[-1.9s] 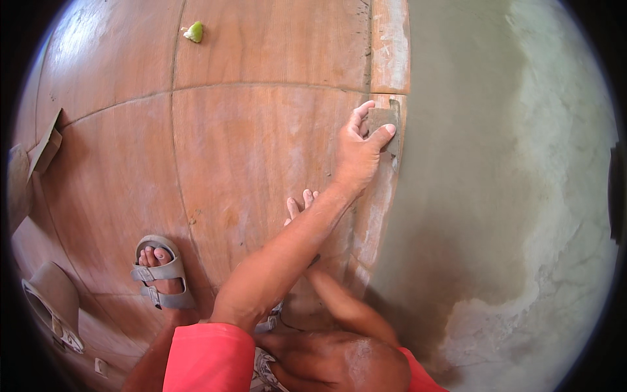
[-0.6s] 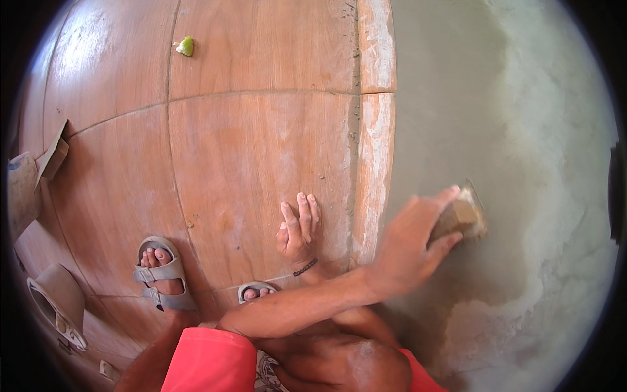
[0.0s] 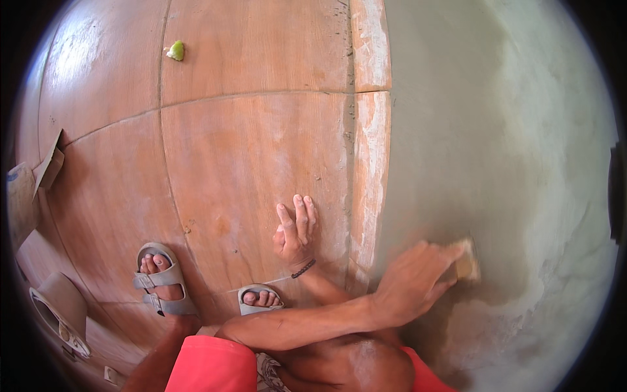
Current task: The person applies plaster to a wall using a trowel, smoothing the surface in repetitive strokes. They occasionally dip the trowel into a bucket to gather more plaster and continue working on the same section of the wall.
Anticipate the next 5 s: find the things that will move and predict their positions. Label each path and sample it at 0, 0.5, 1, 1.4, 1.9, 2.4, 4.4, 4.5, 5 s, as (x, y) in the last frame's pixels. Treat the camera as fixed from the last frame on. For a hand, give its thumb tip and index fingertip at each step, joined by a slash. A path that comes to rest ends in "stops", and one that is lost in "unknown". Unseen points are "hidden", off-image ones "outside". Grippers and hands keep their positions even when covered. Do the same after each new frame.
small wooden hand float: (463, 263) (448, 190) (425, 168) (403, 133) (387, 119) (372, 154) (370, 205) (375, 207) (368, 218)
left hand: (446, 265)/(453, 226) (441, 200)/(428, 160) (427, 182)/(412, 147) (408, 145)/(389, 111) (397, 124)/(378, 96) (388, 167)/(369, 135) (375, 208)/(360, 184) (377, 207)/(363, 184) (375, 221)/(360, 199)
right hand: (285, 225)/(282, 203) (282, 225)/(280, 202) (280, 227)/(277, 205) (276, 224)/(275, 203) (271, 229)/(271, 205) (280, 228)/(279, 205) (251, 299)/(247, 280) (252, 299)/(248, 280) (252, 297)/(251, 293)

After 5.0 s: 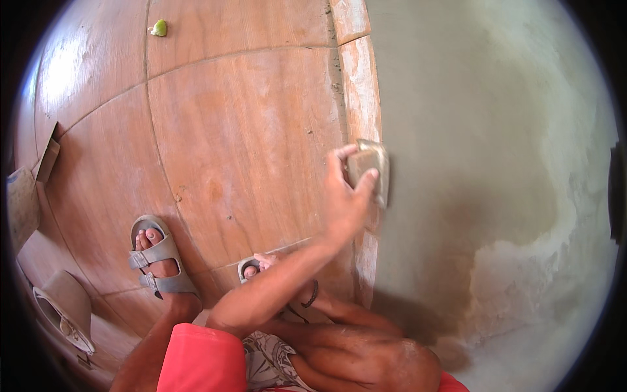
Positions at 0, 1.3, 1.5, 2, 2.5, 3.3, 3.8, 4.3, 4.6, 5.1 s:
small wooden hand float: (368, 169) (460, 252) (427, 161) (493, 243) (468, 174) (261, 150) (214, 211) (454, 213) (429, 144) (447, 144)
left hand: (377, 171)/(357, 150) (448, 259)/(452, 232) (436, 179)/(430, 145) (476, 266)/(489, 238) (466, 188)/(466, 150) (250, 160)/(234, 116) (174, 227)/(201, 164) (213, 231)/(216, 188) (209, 220)/(216, 181) (202, 206)/(209, 176)
right hand: (255, 271)/(254, 267) (272, 254)/(262, 245) (272, 254)/(262, 245) (269, 258)/(261, 246) (273, 250)/(264, 239) (252, 176)/(232, 176) (261, 176)/(197, 198) (455, 234)/(475, 198) (444, 161)/(431, 128) (456, 174)/(450, 143)

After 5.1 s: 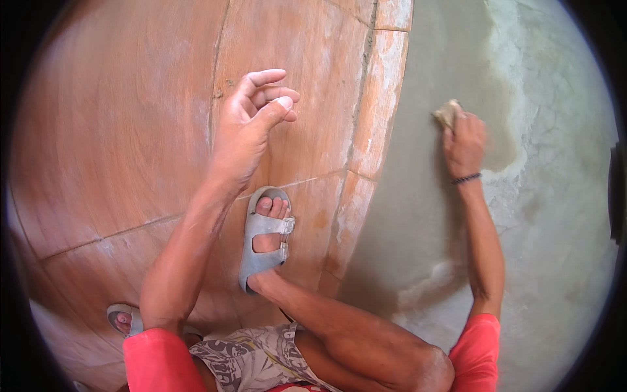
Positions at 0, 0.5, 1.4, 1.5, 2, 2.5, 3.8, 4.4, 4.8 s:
small wooden hand float: (448, 116) (411, 134) (401, 167) (418, 159) (424, 157) (399, 187) (410, 216) (417, 212) (417, 203)
left hand: (289, 97)/(283, 76) (283, 76)/(278, 54) (220, 61)/(215, 38) (202, 60)/(199, 36) (207, 64)/(202, 43) (205, 67)/(203, 44) (205, 66)/(208, 44) (194, 68)/(197, 46) (191, 75)/(194, 53)
right hand: (450, 136)/(451, 115) (419, 147)/(416, 128) (414, 175)/(403, 158) (431, 169)/(420, 148) (428, 177)/(424, 154) (406, 200)/(404, 184) (416, 232)/(414, 211) (416, 231)/(416, 209) (415, 222)/(415, 203)

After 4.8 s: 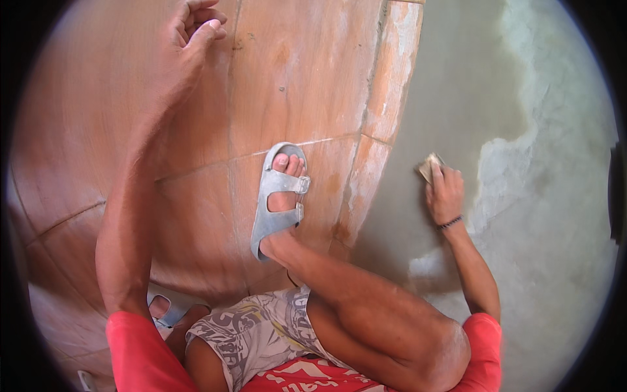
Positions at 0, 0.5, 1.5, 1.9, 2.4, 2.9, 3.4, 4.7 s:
small wooden hand float: (431, 170) (421, 147) (397, 188) (396, 182) (408, 183) (424, 159) (434, 144) (417, 95)
left hand: (211, 25)/(214, 6) (232, 23)/(237, 3) (226, 26)/(230, 11) (225, 26)/(232, 8) (230, 27)/(236, 9) (226, 27)/(230, 10) (230, 28)/(237, 12) (242, 27)/(248, 9)
right hand: (429, 189)/(430, 169) (426, 162)/(425, 142) (410, 197)/(402, 179) (405, 192)/(398, 175) (417, 191)/(410, 176) (437, 164)/(428, 147) (447, 155)/(438, 134) (429, 105)/(422, 87)

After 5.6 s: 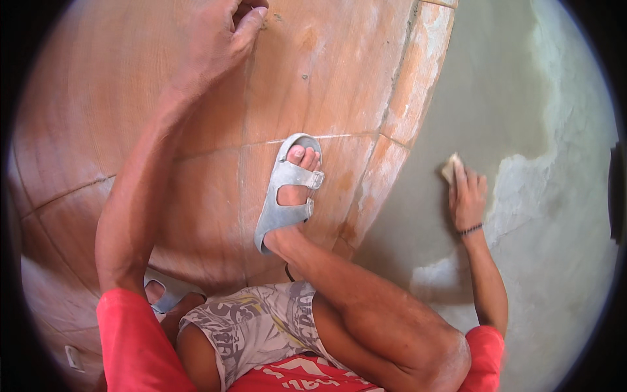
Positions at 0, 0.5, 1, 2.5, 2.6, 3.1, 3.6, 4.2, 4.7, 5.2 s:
small wooden hand float: (452, 170) (434, 195) (441, 194) (438, 132) (410, 177) (408, 181) (430, 146) (445, 139) (450, 124) (459, 119)
left hand: (258, 13)/outside (253, 11)/outside (253, 13)/outside (262, 14)/outside (258, 15)/(265, 0) (263, 15)/outside (261, 18)/outside (266, 22)/(277, 3) stops
right hand: (453, 187)/(455, 162) (439, 211)/(439, 189) (442, 210)/(445, 187) (441, 156)/(439, 136) (419, 187)/(414, 172) (422, 188)/(415, 174) (442, 157)/(435, 139) (457, 148)/(447, 126) (461, 132)/(451, 114) (472, 124)/(461, 102)

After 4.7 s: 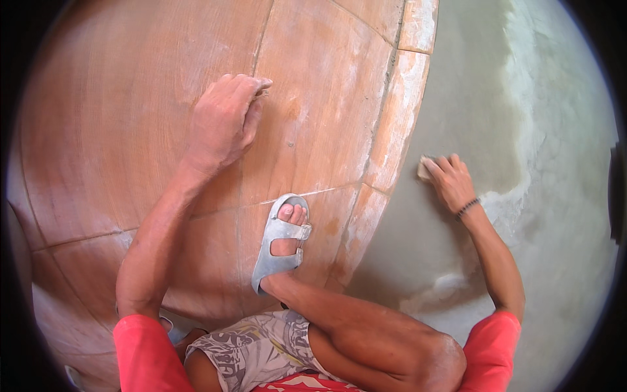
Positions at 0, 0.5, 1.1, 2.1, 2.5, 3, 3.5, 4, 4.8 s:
small wooden hand float: (426, 169) (434, 164) (470, 109) (463, 136) (422, 196) (413, 215) (407, 244) (395, 268) (371, 273)
right hand: (437, 175)/(427, 159) (447, 167)/(436, 148) (478, 120)/(474, 97) (477, 147)/(470, 127) (433, 204)/(423, 187) (425, 224)/(416, 207) (416, 254)/(410, 238) (401, 280)/(396, 266) (377, 281)/(371, 268)

